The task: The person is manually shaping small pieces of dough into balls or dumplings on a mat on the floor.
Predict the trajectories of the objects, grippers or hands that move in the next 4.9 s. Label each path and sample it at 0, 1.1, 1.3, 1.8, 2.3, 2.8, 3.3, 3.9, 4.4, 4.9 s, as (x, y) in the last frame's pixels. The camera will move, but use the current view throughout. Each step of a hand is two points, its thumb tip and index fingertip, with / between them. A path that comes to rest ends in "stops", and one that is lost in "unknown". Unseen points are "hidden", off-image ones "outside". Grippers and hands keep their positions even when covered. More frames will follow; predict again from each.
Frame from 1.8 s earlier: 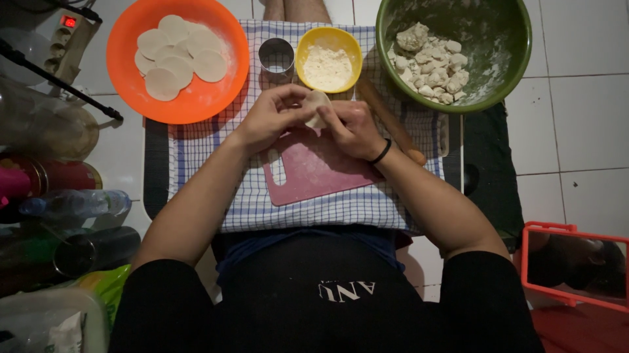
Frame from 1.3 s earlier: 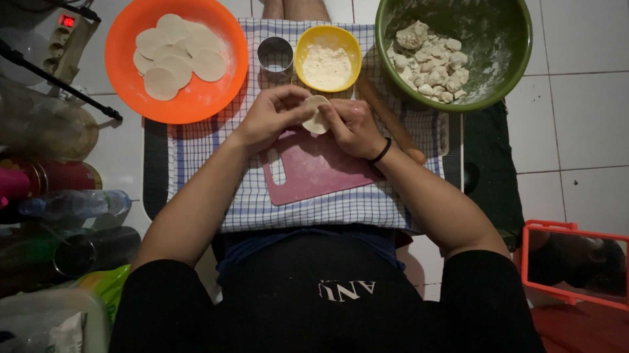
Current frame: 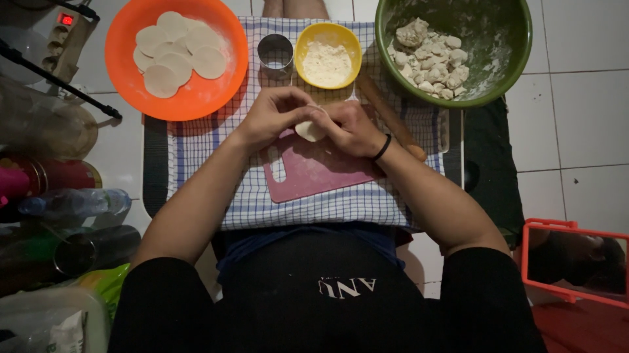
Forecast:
flat round dough wrapper: (312, 126) (309, 124) (316, 110) (307, 123) (309, 113) (314, 112) (308, 124) (313, 120) (312, 126) (314, 115)
left hand: (318, 112)/(316, 105) (313, 103)/(318, 105) (315, 104)/(318, 93) (312, 104)/(316, 107) (311, 108)/(313, 84) (315, 103)/(315, 93) (314, 105)/(317, 103) (313, 107)/(315, 104) (314, 106)/(315, 108) (311, 113)/(311, 93)
right hand: (313, 114)/(328, 136) (315, 113)/(329, 136) (325, 101)/(334, 130) (309, 119)/(327, 138) (310, 116)/(326, 134) (319, 106)/(334, 131) (314, 115)/(333, 137) (318, 111)/(334, 132) (315, 119)/(338, 140) (314, 117)/(331, 134)

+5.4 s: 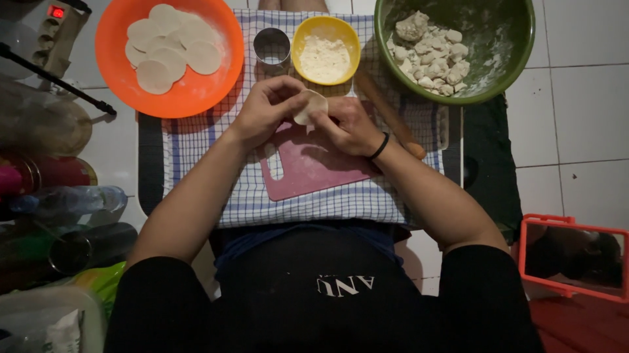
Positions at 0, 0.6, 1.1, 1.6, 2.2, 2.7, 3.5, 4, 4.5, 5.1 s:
left hand: (309, 96)/(310, 90) (312, 100)/(315, 89) (305, 97)/(305, 91) (307, 97)/(306, 76) (310, 105)/(310, 80) (306, 109)/(307, 74) (314, 105)/(316, 82) (307, 106)/(308, 80) stops
right hand: (311, 113)/(328, 130) (317, 103)/(329, 127) (310, 116)/(326, 133) (314, 108)/(327, 131) (317, 101)/(328, 123) (319, 109)/(319, 126) (317, 107)/(326, 128) (308, 115)/(325, 132) (307, 110)/(327, 127) (311, 103)/(331, 125)

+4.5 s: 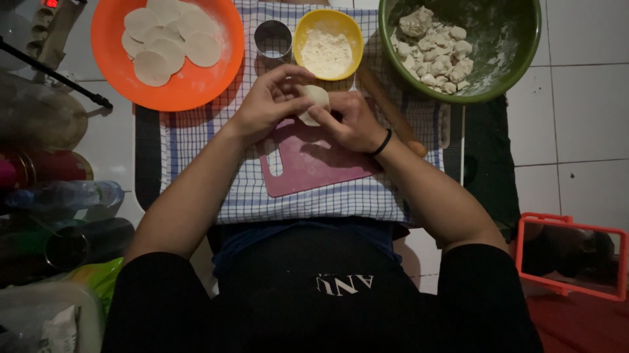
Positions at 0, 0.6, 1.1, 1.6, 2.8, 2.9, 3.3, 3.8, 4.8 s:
left hand: (312, 104)/(313, 75) (314, 102)/(314, 75) (313, 101)/(316, 74) (317, 105)/(319, 77) (315, 103)/(314, 72) (314, 108)/(315, 74) (314, 103)/(317, 77) (312, 98)/(313, 72) (317, 105)/(315, 91)
right hand: (309, 106)/(328, 124) (313, 99)/(333, 122) (315, 98)/(328, 121) (318, 96)/(329, 122) (319, 96)/(333, 122) (319, 100)/(333, 124) (326, 92)/(338, 117) (317, 104)/(333, 126) (319, 104)/(332, 128)

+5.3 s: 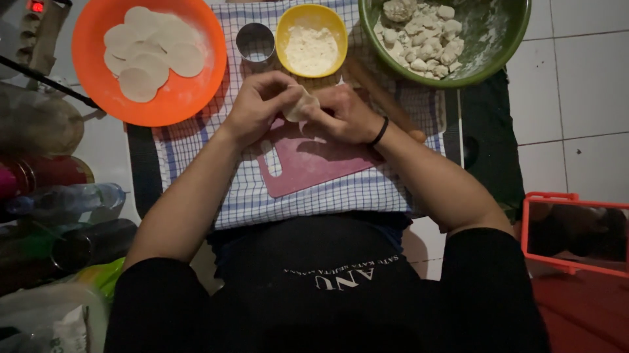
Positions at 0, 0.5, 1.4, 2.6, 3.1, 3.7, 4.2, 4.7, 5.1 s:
left hand: (300, 92)/(300, 87) (296, 94)/(298, 67) (294, 92)/(291, 60) (299, 96)/(297, 64) (301, 104)/(301, 64) (298, 99)/(301, 76) (299, 101)/(302, 73) (296, 92)/(295, 62) (302, 102)/(303, 71)
right hand: (301, 110)/(316, 125) (313, 93)/(315, 106) (305, 104)/(323, 118) (297, 116)/(318, 128) (299, 112)/(318, 126) (302, 108)/(317, 127) (304, 107)/(318, 123) (300, 113)/(317, 124) (302, 113)/(321, 125)

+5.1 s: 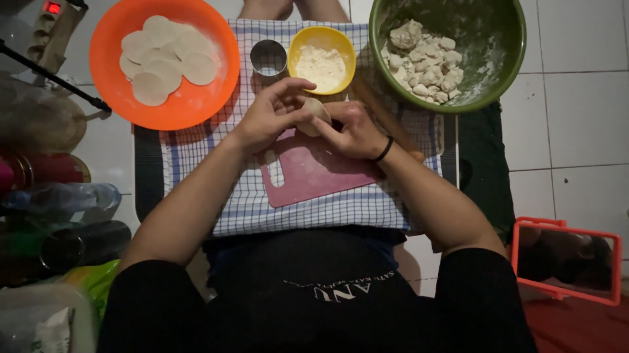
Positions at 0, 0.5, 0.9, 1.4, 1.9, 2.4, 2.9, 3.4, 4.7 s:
flat round dough wrapper: (313, 116) (314, 113) (314, 113) (313, 111) (312, 111) (312, 116) (315, 103) (312, 110) (311, 118)
left hand: (311, 112)/(313, 82) (317, 120)/(317, 88) (319, 120)/(322, 91) (316, 115)/(318, 87) (315, 116)/(318, 91) (320, 102)/(319, 101) (314, 95)/(313, 96) (317, 96)/(319, 100) (313, 107)/(313, 111)
right hand: (312, 122)/(329, 134) (310, 128)/(326, 138) (306, 130)/(325, 138) (306, 126)/(322, 137) (307, 135)/(319, 138) (308, 119)/(321, 141) (311, 123)/(324, 135) (310, 108)/(321, 134) (316, 112)/(332, 140)

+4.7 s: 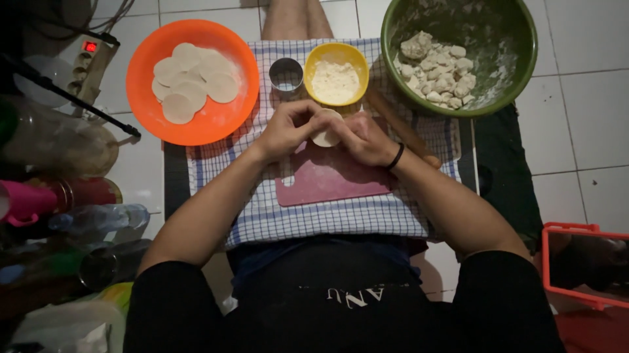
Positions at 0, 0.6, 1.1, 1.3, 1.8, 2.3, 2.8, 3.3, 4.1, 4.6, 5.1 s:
left hand: (328, 118)/(328, 121) (325, 108)/(328, 110) (331, 118)/(333, 119) (331, 109)/(336, 109) (327, 114)/(331, 119) (326, 110)/(326, 106) (326, 116)/(326, 93) (327, 124)/(329, 99) (327, 121)/(328, 116) (331, 130)/(329, 125) (330, 123)/(331, 121)
right hand: (331, 122)/(348, 149) (320, 133)/(339, 147) (328, 126)/(348, 149) (329, 120)/(344, 147) (323, 128)/(344, 148) (322, 132)/(343, 147) (335, 117)/(348, 142) (325, 131)/(339, 152) (326, 129)/(340, 148) (325, 144)/(340, 157) (321, 142)/(340, 155)

